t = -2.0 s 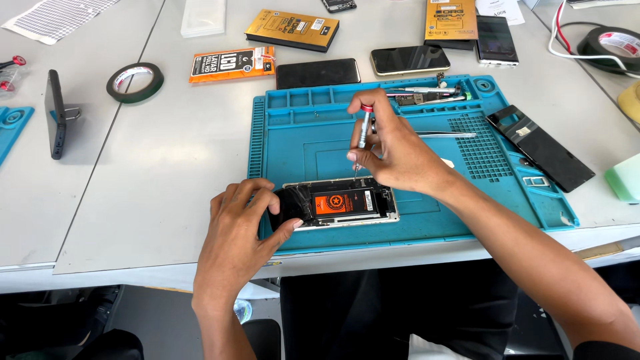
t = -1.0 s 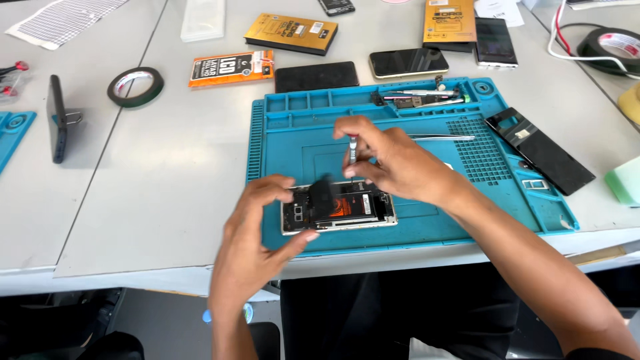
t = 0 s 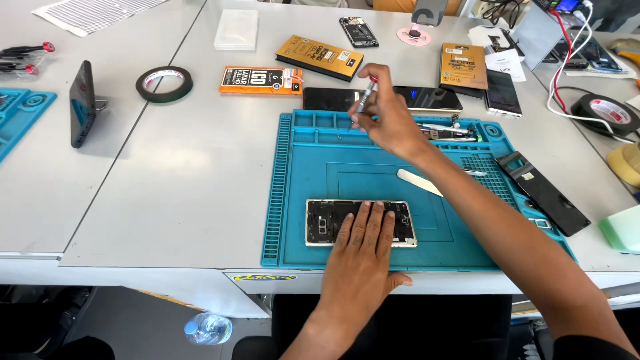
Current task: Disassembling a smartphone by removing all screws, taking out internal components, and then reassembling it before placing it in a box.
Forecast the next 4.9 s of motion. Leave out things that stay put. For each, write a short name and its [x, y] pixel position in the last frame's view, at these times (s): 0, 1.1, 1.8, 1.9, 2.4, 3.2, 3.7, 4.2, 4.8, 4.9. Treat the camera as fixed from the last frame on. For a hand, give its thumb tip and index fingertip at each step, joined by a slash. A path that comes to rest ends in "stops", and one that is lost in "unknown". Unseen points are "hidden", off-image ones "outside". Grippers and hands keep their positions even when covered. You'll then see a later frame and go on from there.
opened white-framed smartphone: [360, 223] [366, 221] [373, 219] [372, 219] [371, 219] [369, 219] [366, 222] [363, 222] stops
silver screwdriver with red cap: [364, 99] [417, 162] [409, 169] [408, 169] [404, 176] [393, 182] [394, 156] [357, 111] [379, 166] [374, 172]
left hand: [412, 282]/[391, 213] [405, 285]/[393, 220] [366, 255]/[338, 211] [367, 255]/[338, 212] [365, 256]/[337, 211] [368, 258]/[343, 210] [404, 281]/[388, 233] [400, 288]/[391, 227] [409, 302]/[395, 224] [408, 302]/[395, 224]
right hand: [355, 120]/[359, 78] [400, 183]/[426, 137] [387, 192]/[412, 151] [386, 192]/[413, 152] [392, 197]/[403, 158] [377, 203]/[391, 170] [382, 173]/[392, 132] [351, 126]/[355, 89] [363, 182]/[383, 136] [358, 187]/[377, 142]

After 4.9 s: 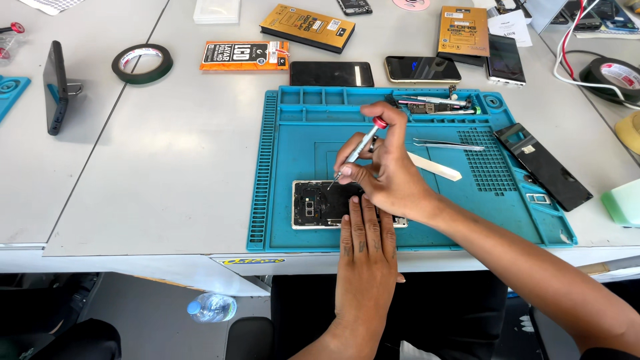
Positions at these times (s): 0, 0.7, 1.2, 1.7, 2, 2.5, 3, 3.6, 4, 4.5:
silver screwdriver with red cap: [358, 150] [405, 145] [405, 149] [400, 152] [405, 152] [404, 153] [404, 153] [405, 159] [393, 142] [323, 83]
left hand: [401, 280]/[384, 203] [386, 239]/[383, 202] [392, 256]/[385, 203] [393, 262]/[406, 206] [390, 248]/[414, 208] [405, 316]/[401, 229] [340, 263]/[292, 208] [336, 233]/[298, 178] [326, 235]/[292, 221] [318, 240]/[281, 227]
right hand: [342, 166]/[361, 117] [388, 162]/[410, 113] [391, 165]/[408, 120] [395, 167]/[395, 133] [394, 168]/[403, 132] [393, 170]/[404, 134] [394, 171]/[407, 136] [385, 183]/[406, 136] [384, 168]/[384, 114] [329, 103]/[313, 63]

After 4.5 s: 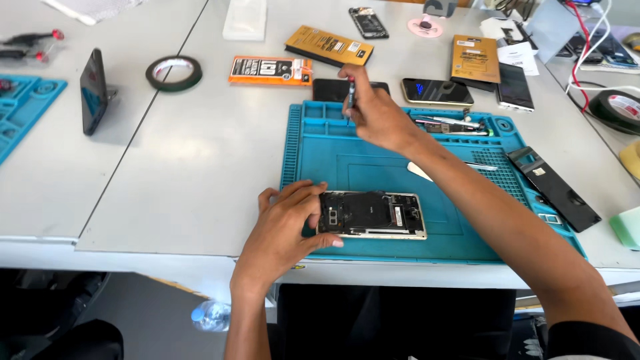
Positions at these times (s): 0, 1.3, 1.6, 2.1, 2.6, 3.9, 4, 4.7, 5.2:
opened white-framed smartphone: [370, 215] [383, 211] [381, 211] [376, 211] [373, 212] [375, 212] [374, 216] [375, 214] [382, 218]
silver screwdriver with red cap: [350, 99] [453, 160] [454, 161] [430, 171] [436, 169] [363, 97] [379, 102] [502, 101] [563, 124]
left hand: [343, 245]/[308, 231] [405, 259]/[381, 200] [403, 259]/[380, 200] [406, 256]/[378, 201] [404, 245]/[377, 200] [407, 230]/[377, 208] [404, 231]/[377, 211] [402, 232]/[379, 210] [405, 235]/[386, 210]
right hand: [354, 117]/[343, 80] [430, 164]/[458, 138] [429, 165]/[460, 137] [425, 184]/[421, 152] [423, 183]/[432, 153] [354, 102]/[365, 82] [368, 109]/[382, 88] [490, 109]/[493, 85] [556, 129]/[567, 105]

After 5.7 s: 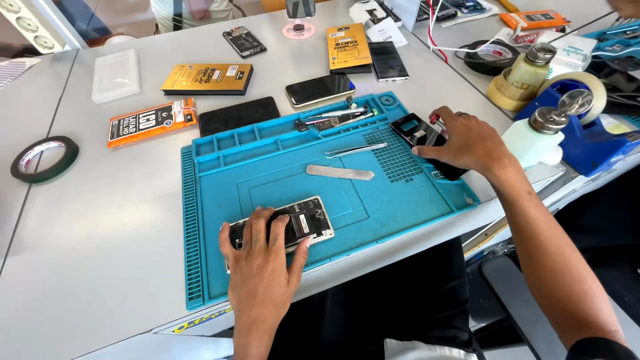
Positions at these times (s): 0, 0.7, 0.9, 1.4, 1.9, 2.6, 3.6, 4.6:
silver screwdriver with red cap: [440, 126] [456, 84] [429, 96] [417, 113] [395, 114] [408, 106] [353, 147] [353, 147]
black glossy phone back cover: [430, 145] [440, 114] [420, 122] [399, 133] [400, 133] [418, 133] [424, 129] [413, 129]
left hand: [307, 241]/[284, 222] [305, 240]/[284, 221] [304, 239]/[282, 221] [305, 240]/[283, 220] [304, 241]/[284, 221] [303, 241]/[286, 221] [264, 261]/[237, 227] [266, 262]/[240, 223]
right hand: [413, 151]/[438, 120] [439, 88]/[434, 81] [416, 103]/[416, 94] [402, 119]/[403, 106] [373, 137]/[381, 107] [398, 114]/[393, 95] [422, 106]/[417, 92] [342, 173]/[332, 152]

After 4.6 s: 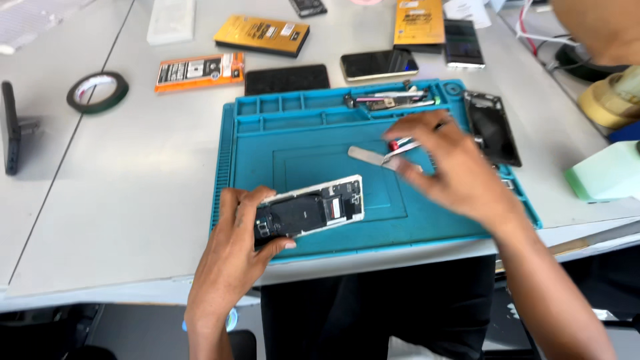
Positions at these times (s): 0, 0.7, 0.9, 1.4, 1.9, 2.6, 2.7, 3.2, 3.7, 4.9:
opened white-framed smartphone: [308, 212] [300, 212] [301, 212] [297, 208] [307, 208] [321, 216] stops
black glossy phone back cover: [492, 128] [492, 128] [492, 128] [492, 128] [487, 120] [435, 107] [373, 151] [312, 211] [311, 206] [206, 181]
left hand: [291, 241]/[273, 195] [296, 223]/[264, 198] [296, 223]/[264, 202] [295, 256]/[267, 180] [293, 239]/[275, 193] [302, 243]/[285, 183] [305, 248]/[277, 176] [291, 241]/[272, 181] [280, 245]/[259, 188] [199, 213]/[164, 188]
right hand: [394, 165]/[387, 138] [317, 213]/[325, 185] [324, 208]/[327, 186] [327, 211]/[318, 175] [456, 134]/[481, 99] [457, 135]/[465, 117] [408, 163]/[409, 132] [344, 198]/[342, 174] [384, 216]/[383, 173] [350, 109]/[351, 103]

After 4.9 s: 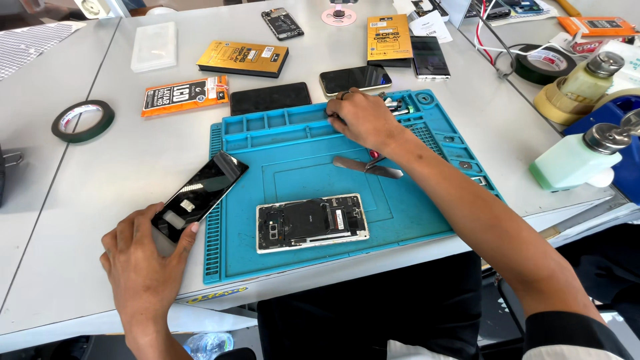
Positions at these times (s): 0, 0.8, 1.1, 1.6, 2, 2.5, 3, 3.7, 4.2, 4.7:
small black camera lens module: [333, 116] [311, 207] [314, 244] [307, 308] [315, 302] [318, 272] [268, 260] [260, 222] stops
left hand: [195, 226]/[158, 205] [284, 260]/[267, 227] [293, 263]/[291, 259] [267, 300]/[294, 277] [277, 300]/[295, 284] [262, 270]/[251, 255] [265, 259]/[266, 242] [229, 235]/[225, 208] [248, 248]/[253, 216] [258, 238]/[264, 226]
right hand: [331, 120]/[332, 115] [328, 193]/[321, 194] [336, 230]/[328, 225] [333, 323]/[325, 310] [340, 322]/[331, 305] [319, 304]/[324, 288] [266, 295]/[276, 276] [262, 215]/[254, 204] [267, 224]/[258, 210] [276, 195]/[266, 193]

